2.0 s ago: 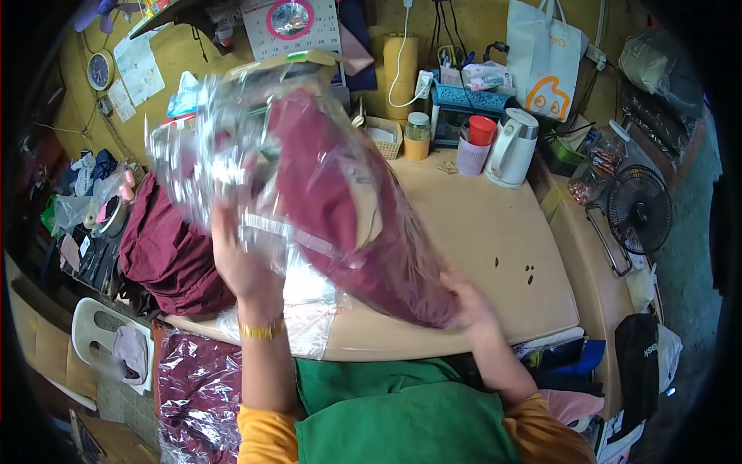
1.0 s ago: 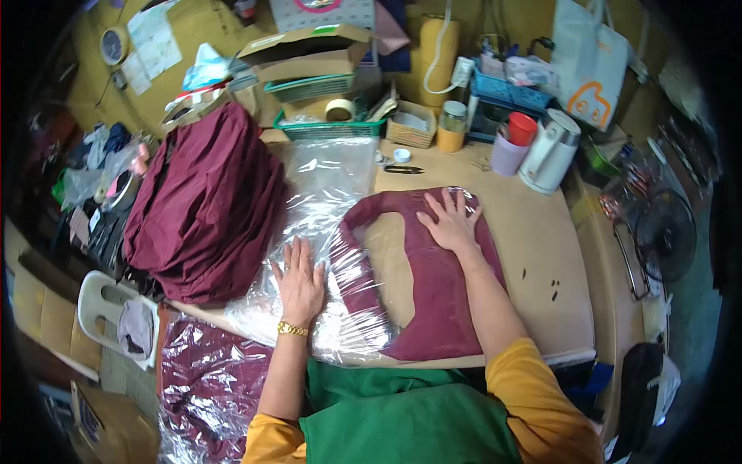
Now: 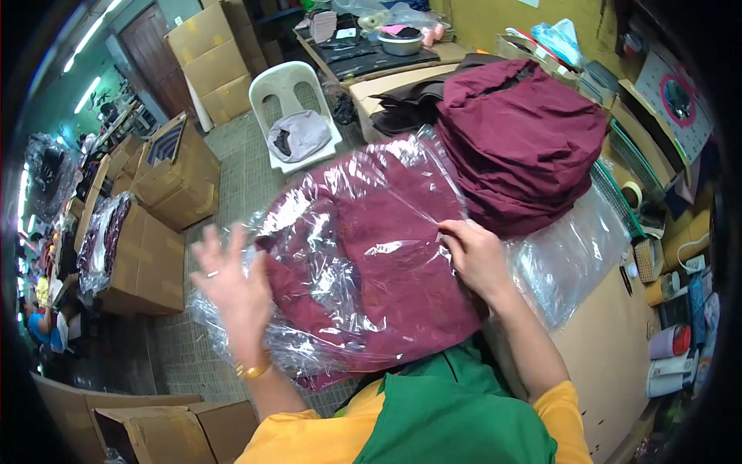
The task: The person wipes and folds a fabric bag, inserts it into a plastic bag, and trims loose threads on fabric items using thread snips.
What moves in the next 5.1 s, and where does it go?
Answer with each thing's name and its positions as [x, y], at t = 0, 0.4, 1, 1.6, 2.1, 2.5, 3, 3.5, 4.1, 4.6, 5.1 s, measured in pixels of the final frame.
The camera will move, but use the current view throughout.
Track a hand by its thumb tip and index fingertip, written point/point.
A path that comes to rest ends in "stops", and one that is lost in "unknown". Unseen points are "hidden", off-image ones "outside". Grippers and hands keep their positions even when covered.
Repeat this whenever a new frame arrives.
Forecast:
maroon bag in clear plastic sleeve: [359, 261] [343, 269] [339, 264] [349, 272] [354, 275] [350, 257] [354, 267] [362, 266] [361, 267] [354, 274] [400, 290]
left hand: [253, 257]/[238, 228] [313, 252]/[295, 231] [324, 268]/[308, 252] [333, 282]/[319, 268] [337, 294]/[327, 283] [330, 266]/[319, 247] [376, 233]/[369, 212] [375, 239]/[370, 226] [388, 227]/[385, 205] [324, 262]/[303, 240] [407, 224]/[405, 189]
right hand: [451, 243]/[451, 229] [370, 272]/[372, 233] [391, 258]/[375, 259] [400, 268]/[379, 270] [385, 291]/[379, 269] [376, 230]/[384, 220] [382, 334]/[381, 296] [391, 328]/[385, 294] [397, 326]/[390, 290] [384, 341]/[374, 299] [579, 309]/[581, 300]

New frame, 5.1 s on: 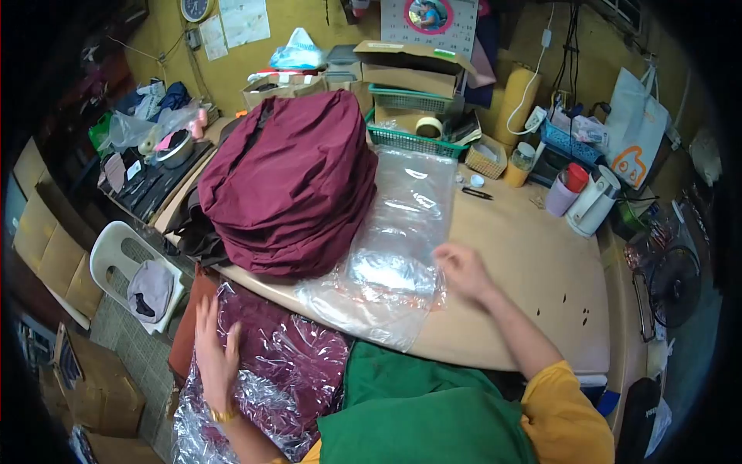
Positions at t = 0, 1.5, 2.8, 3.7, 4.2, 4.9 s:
maroon fabric bag with dark lining: [284, 157] [422, 289] [492, 312] [484, 316] [484, 316] [489, 318]
black thread snips: [477, 194] [530, 236] [447, 287] [458, 280] [467, 287] [453, 288]
left hand: [237, 329]/[216, 305] [393, 314]/[387, 306] [432, 304]/[426, 290] [402, 286]/[414, 292] [424, 294]/[423, 283] [425, 286]/[430, 293]
right hand: [439, 264]/[435, 256] [537, 237]/[535, 231] [452, 293]/[448, 284] [458, 293]/[463, 274] [458, 292]/[465, 286] [469, 295]/[474, 277]

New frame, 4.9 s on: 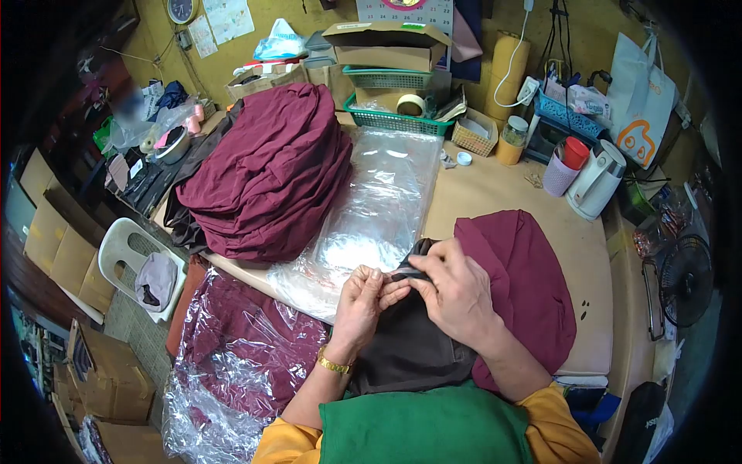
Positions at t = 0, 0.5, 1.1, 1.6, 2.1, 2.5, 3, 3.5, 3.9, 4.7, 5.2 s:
black thread snips: [408, 273] [410, 278] [434, 268] [429, 267] [424, 266] [435, 262] [430, 265] [446, 244] [426, 277] [445, 254] [480, 232]
left hand: [375, 269]/[382, 278] [387, 272]/[389, 278] [393, 272]/[392, 267] [383, 262]/[384, 272] [386, 268]/[391, 272] [404, 284]/[387, 258] [400, 285]/[385, 260] [392, 281]/[394, 275] [393, 284]/[397, 280] [339, 250]/[339, 248] [321, 264]/[330, 271]
right hand: [420, 281]/[423, 261] [423, 282]/[422, 270] [417, 270]/[424, 264] [412, 282]/[418, 274] [412, 267]/[416, 255] [413, 259]/[418, 262] [410, 267]/[416, 262] [417, 253]/[421, 258] [408, 284]/[414, 274] [423, 254]/[429, 262] [458, 226]/[460, 240]

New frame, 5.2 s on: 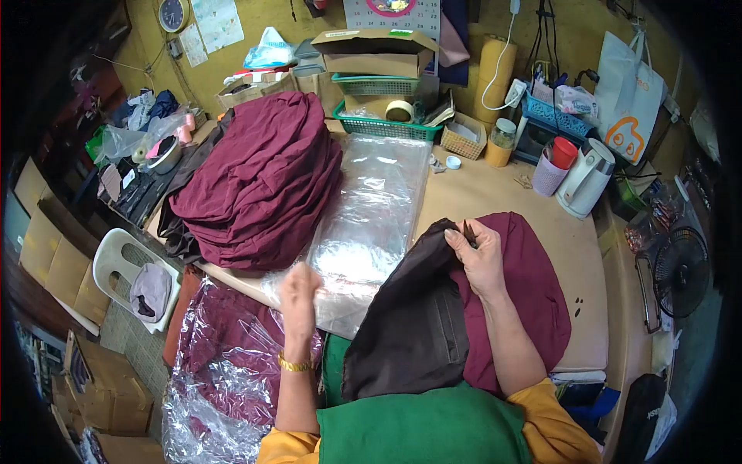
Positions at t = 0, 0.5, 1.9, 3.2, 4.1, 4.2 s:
maroon fabric bag with dark lining: [464, 307] [475, 278] [490, 257] [478, 253] [476, 258] [477, 259]
black thread snips: [470, 234] hidden [428, 251] [418, 258] [397, 277] [394, 281]
left hand: [314, 271]/[323, 277] [372, 291]/[382, 289] [385, 286]/[387, 295] [375, 282]/[375, 290] stops
right hand: [448, 229]/[450, 243] [459, 265]/[455, 241] [430, 254]/[428, 235] [406, 258]/[417, 247] [397, 283]/[402, 269] [396, 288]/[399, 273]

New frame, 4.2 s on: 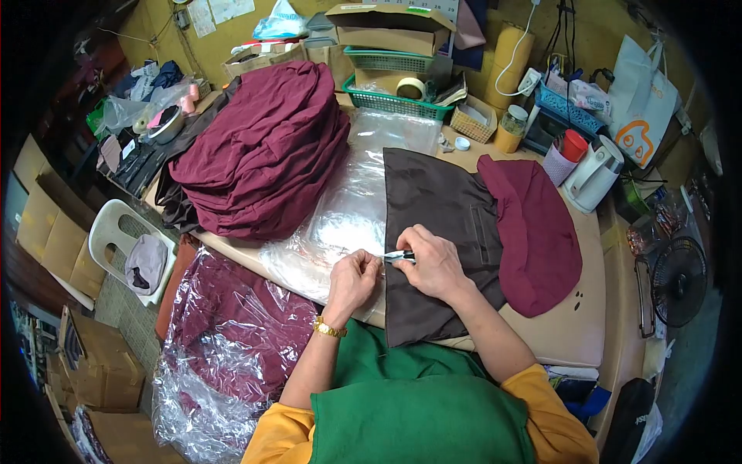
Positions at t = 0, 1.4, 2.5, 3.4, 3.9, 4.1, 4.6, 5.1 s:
maroon fabric bag with dark lining: [485, 240] [492, 215] stops
black thread snips: [399, 256] [417, 245] [416, 243] [433, 232] [441, 227] [447, 229] [449, 230] hidden
left hand: [377, 259]/[376, 268] [363, 283]/[359, 288] [383, 264]/[392, 265] [379, 267]/[384, 276] [359, 270]/[370, 276] [439, 325]/[438, 316] [304, 313]/[296, 306] [420, 324]/[421, 322]
right hand: [400, 263]/[405, 248] [403, 249]/[410, 251] [407, 244]/[413, 241] [409, 275]/[408, 265] [430, 239]/[439, 225] [443, 231]/[448, 220] [445, 234]/[448, 226] [447, 266]/[447, 265]

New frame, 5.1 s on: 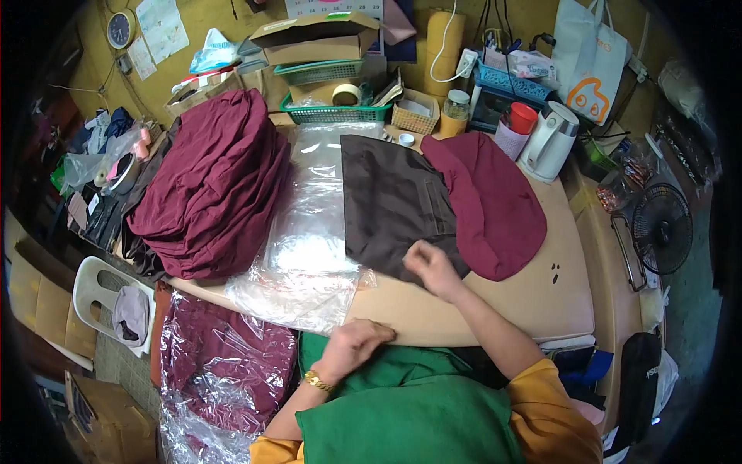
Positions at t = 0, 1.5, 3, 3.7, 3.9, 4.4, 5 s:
maroon fabric bag with dark lining: [446, 206] [282, 165] [362, 275] [363, 275] [363, 279] [366, 277] [376, 280]
black thread snips: hidden [440, 116] [451, 193] stops
left hand: [387, 332]/[387, 330] [181, 83]/[177, 52] [268, 341]/[268, 333] [259, 345]/[252, 326] [262, 342]/[254, 320] [265, 335]/[253, 304] [390, 307]/[388, 263]
right hand: [406, 269]/[406, 267] [410, 119]/[405, 120] [452, 237]/[461, 236] [452, 236]/[461, 237] [452, 234]/[461, 237] [483, 301]/[492, 303] [485, 284]/[489, 290]

